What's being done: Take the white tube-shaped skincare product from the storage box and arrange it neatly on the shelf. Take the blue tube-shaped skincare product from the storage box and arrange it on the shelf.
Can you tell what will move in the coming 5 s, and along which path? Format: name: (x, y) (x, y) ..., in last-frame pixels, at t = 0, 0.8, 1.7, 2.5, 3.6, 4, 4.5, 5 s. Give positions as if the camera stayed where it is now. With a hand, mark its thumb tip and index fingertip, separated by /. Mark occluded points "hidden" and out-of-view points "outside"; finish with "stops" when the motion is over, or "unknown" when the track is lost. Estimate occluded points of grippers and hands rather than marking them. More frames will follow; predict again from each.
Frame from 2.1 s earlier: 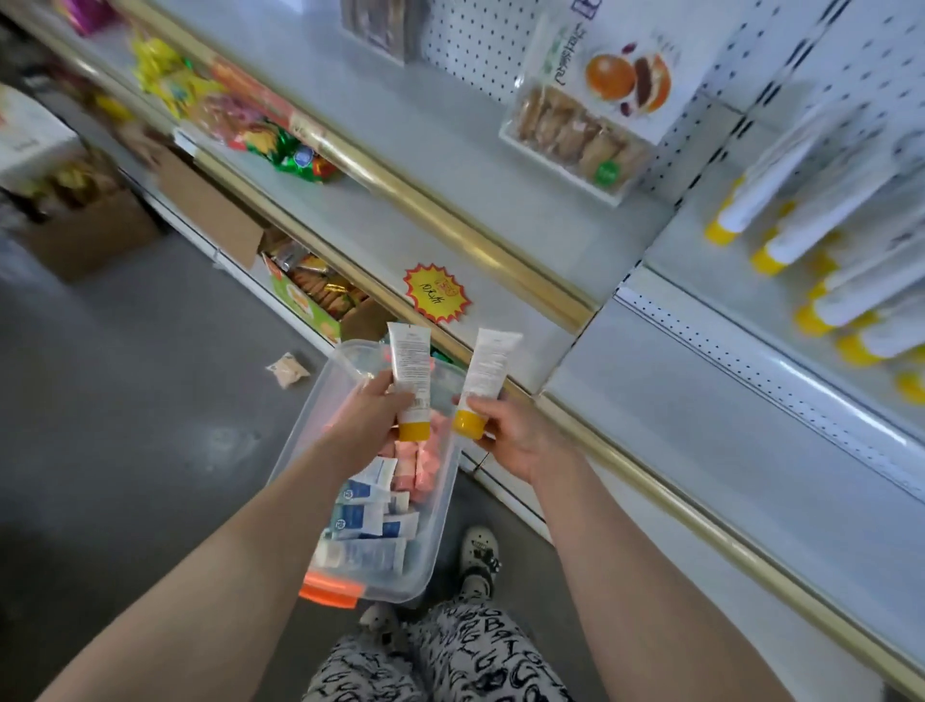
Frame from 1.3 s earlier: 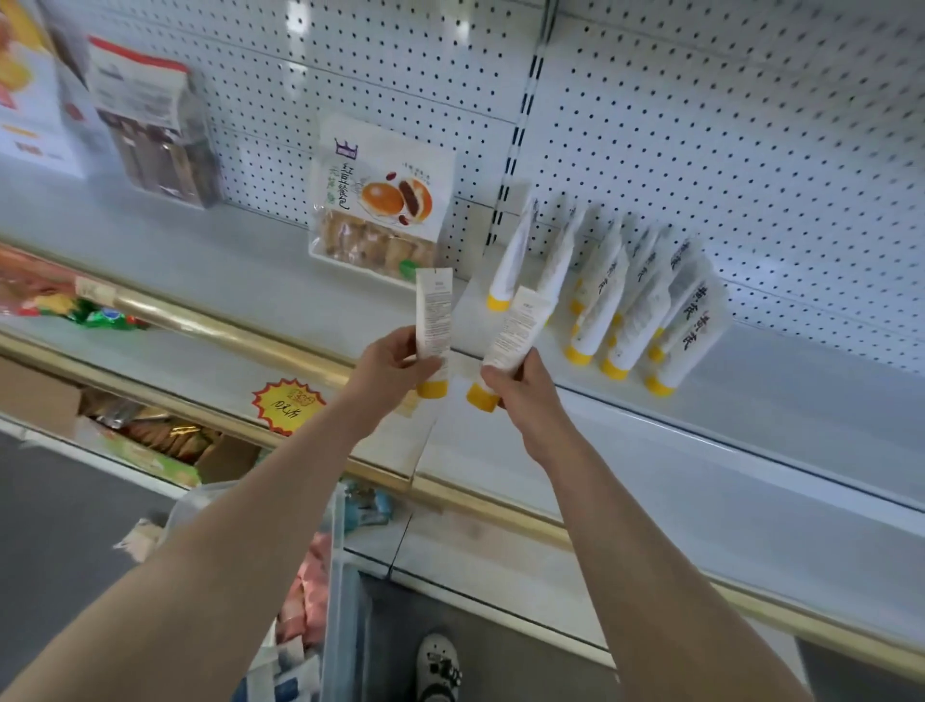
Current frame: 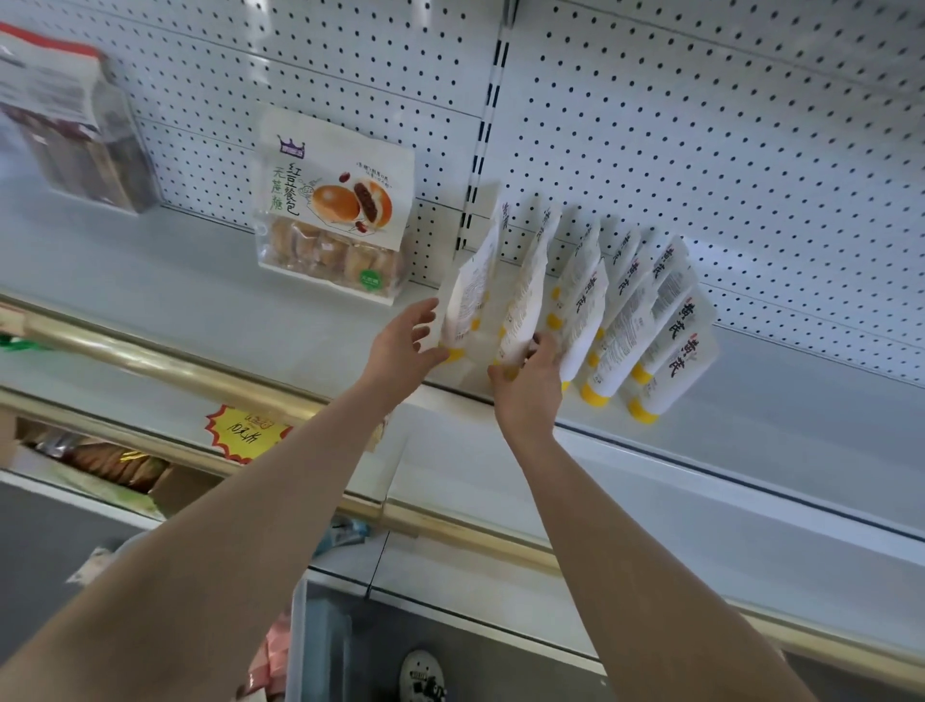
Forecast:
white tube with blue label: outside outside outside outside (141, 700) (148, 650) (275, 589) (626, 551)
white tube with blue label: outside outside (151, 701) (142, 645) (186, 678) (207, 614) (367, 563) (700, 554)
left hand: (448, 353)/(436, 304) (125, 607)/(119, 559) outside outside outside (184, 673)/(188, 650) (304, 594)/(303, 566) (581, 546)/(573, 512)
right hand: (496, 368)/(532, 339) (217, 580)/(237, 536) (208, 691)/(210, 657) (200, 588)/(199, 592) outside/(223, 664) (239, 621)/(251, 595) (356, 590)/(366, 551) (632, 561)/(630, 520)

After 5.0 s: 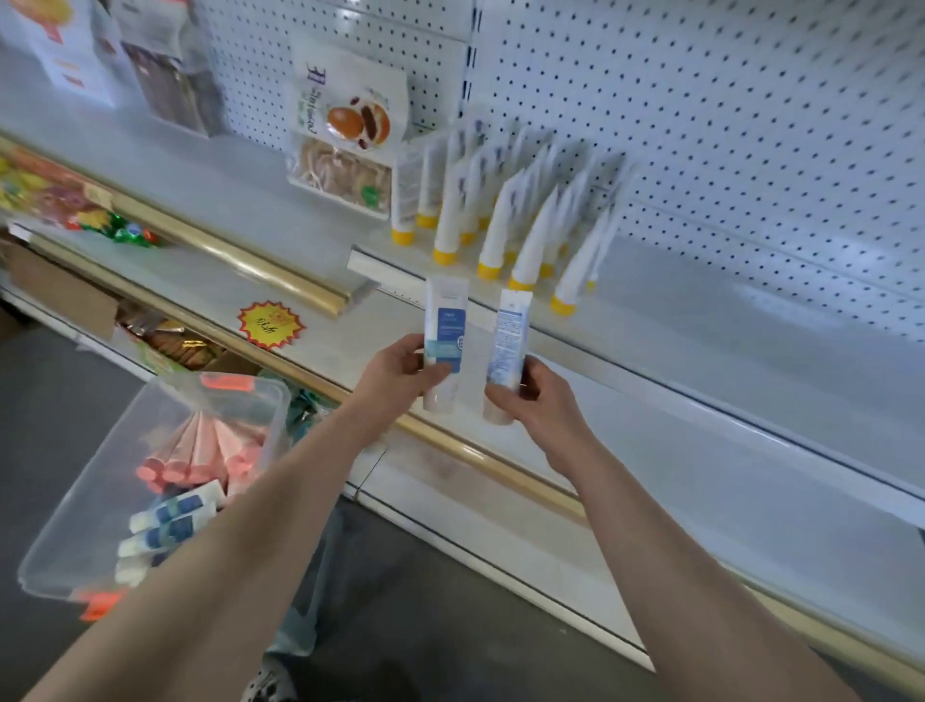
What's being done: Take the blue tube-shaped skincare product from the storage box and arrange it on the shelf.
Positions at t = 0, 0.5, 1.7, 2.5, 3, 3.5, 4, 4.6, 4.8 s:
white tube with blue label: (445, 339) (652, 341) (670, 214) (668, 213) (664, 221) stops
white tube with blue label: (507, 352) (730, 361) (694, 224) (700, 222) (695, 228) stops
left hand: (446, 369)/(448, 345) (645, 375)/(646, 348) (666, 241)/(661, 223) (661, 247)/(656, 220) (663, 276)/(638, 241) (640, 298)/(647, 275) (380, 337)/(389, 316) (108, 463)/(116, 443) (114, 497)/(119, 479)
right hand: (487, 388)/(498, 362) (693, 390)/(703, 367) (688, 250)/(694, 244) (674, 255)/(689, 247) (694, 289)/(720, 267) (648, 326)/(662, 301) (394, 355)/(394, 329) (164, 471)/(171, 448) (159, 503)/(175, 486)

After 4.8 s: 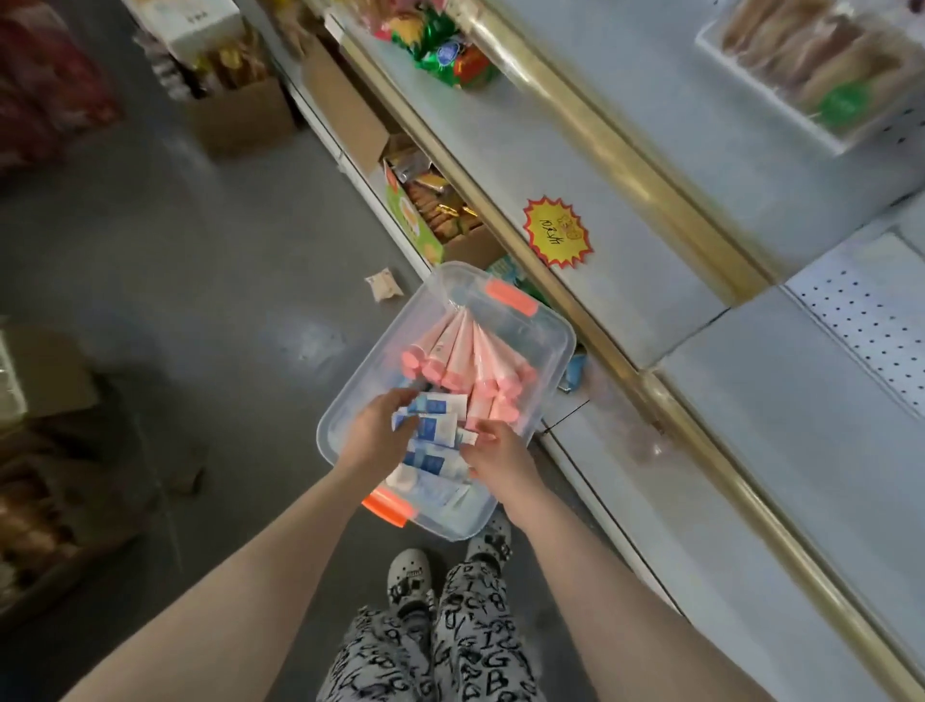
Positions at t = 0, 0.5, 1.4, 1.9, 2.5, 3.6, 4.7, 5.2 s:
white tube with blue label: (426, 428) (413, 424) (434, 406) (546, 379) outside outside outside outside
white tube with blue label: (434, 462) (439, 457) (464, 422) (591, 415) outside outside outside outside
left hand: (415, 415)/(418, 392) (412, 438)/(414, 428) (437, 418)/(439, 422) (538, 424)/(533, 401) outside outside outside outside
right hand: (455, 444)/(465, 424) (425, 467)/(424, 466) (447, 429)/(451, 418) (553, 421)/(577, 396) outside outside outside outside

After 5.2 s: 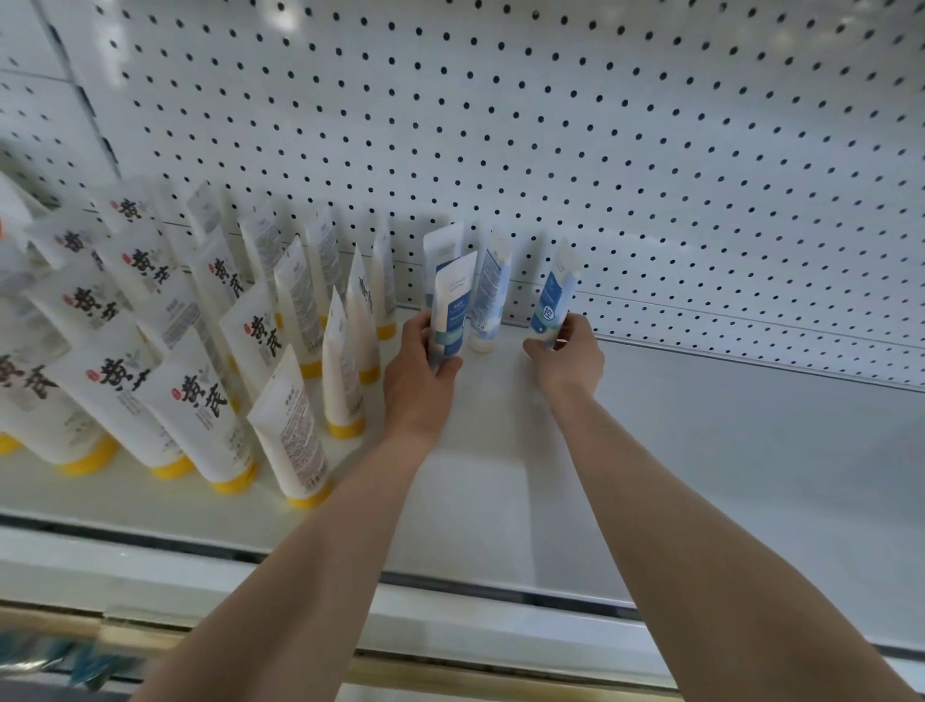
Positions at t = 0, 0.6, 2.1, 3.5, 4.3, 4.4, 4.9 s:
left hand: (456, 358)/(437, 320) (451, 376)/(416, 333) outside outside outside outside outside
right hand: (533, 342)/(553, 325) (522, 379)/(566, 347) outside outside outside outside outside

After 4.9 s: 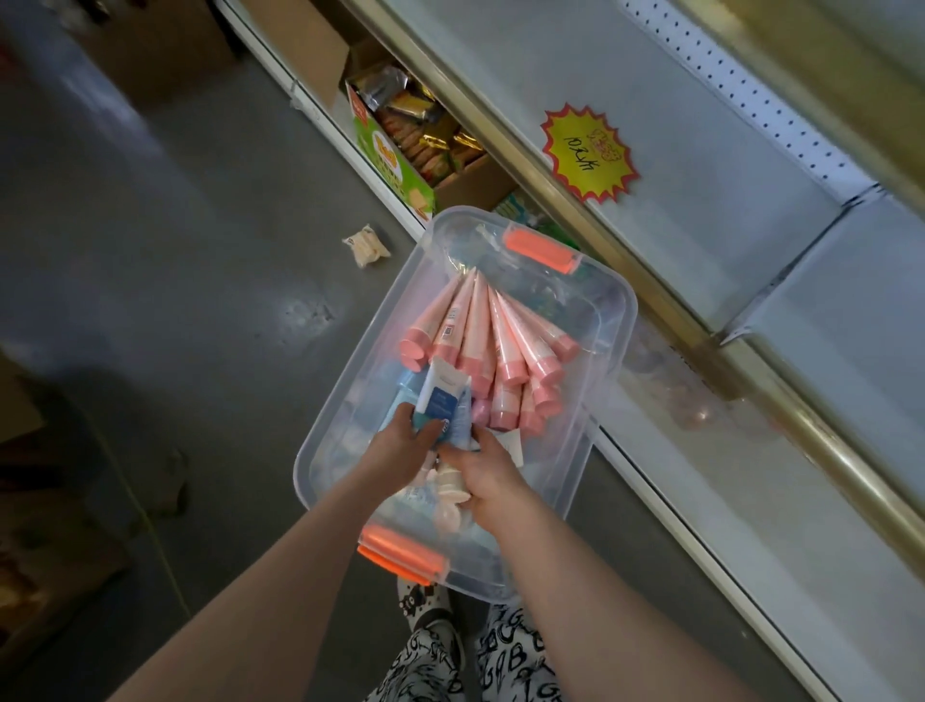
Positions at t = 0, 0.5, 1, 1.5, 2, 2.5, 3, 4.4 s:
white tube with blue label: (437, 405) (550, 426) outside hidden hidden hidden hidden hidden
white tube with blue label: (457, 431) (606, 434) outside hidden hidden hidden hidden hidden
left hand: (436, 420)/(425, 424) (517, 440)/(530, 406) outside unknown
right hand: (426, 441)/(443, 426) (544, 452)/(565, 416) outside outside unknown

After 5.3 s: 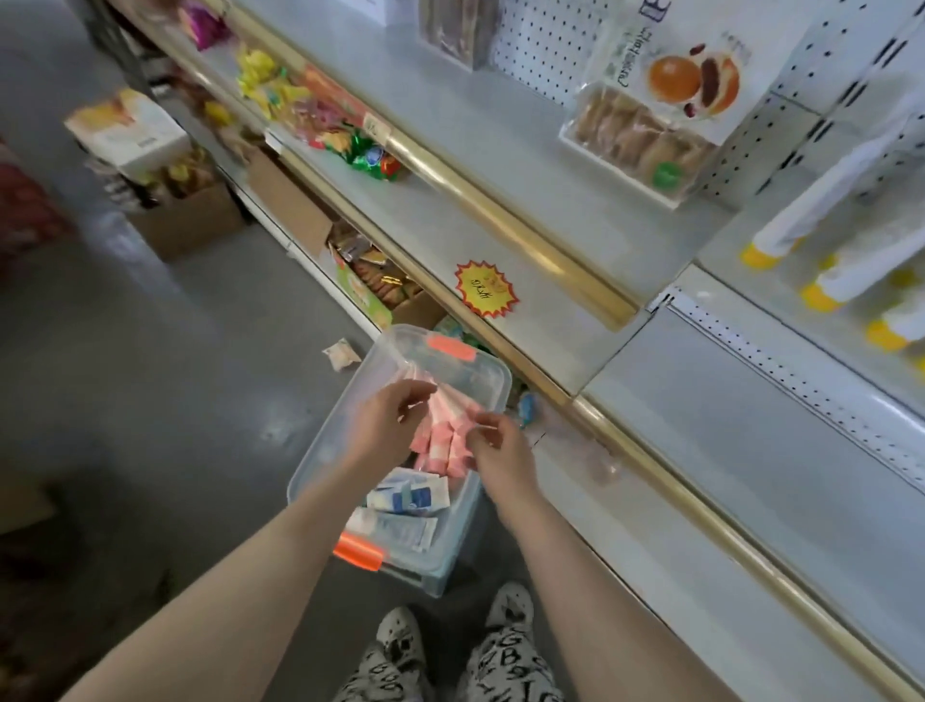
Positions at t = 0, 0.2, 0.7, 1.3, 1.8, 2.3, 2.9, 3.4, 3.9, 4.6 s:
white tube with blue label: (412, 481) (412, 481) (412, 481) (401, 480) (405, 471) (423, 414) (614, 378) outside outside outside
white tube with blue label: (405, 499) (405, 499) (402, 491) (405, 496) (394, 491) (458, 433) (668, 424) outside outside outside
left hand: (421, 409)/(435, 394) (384, 439)/(394, 422) (382, 466)/(390, 454) (396, 476)/(395, 466) (393, 470)/(387, 476) (418, 430)/(419, 426) (608, 395)/(612, 380) outside outside outside
right hand: (463, 426)/(466, 416) (424, 459)/(424, 455) (407, 486)/(406, 488) (409, 482)/(408, 492) (399, 483)/(403, 480) (447, 433)/(454, 426) (650, 422)/(666, 400) outside outside outside

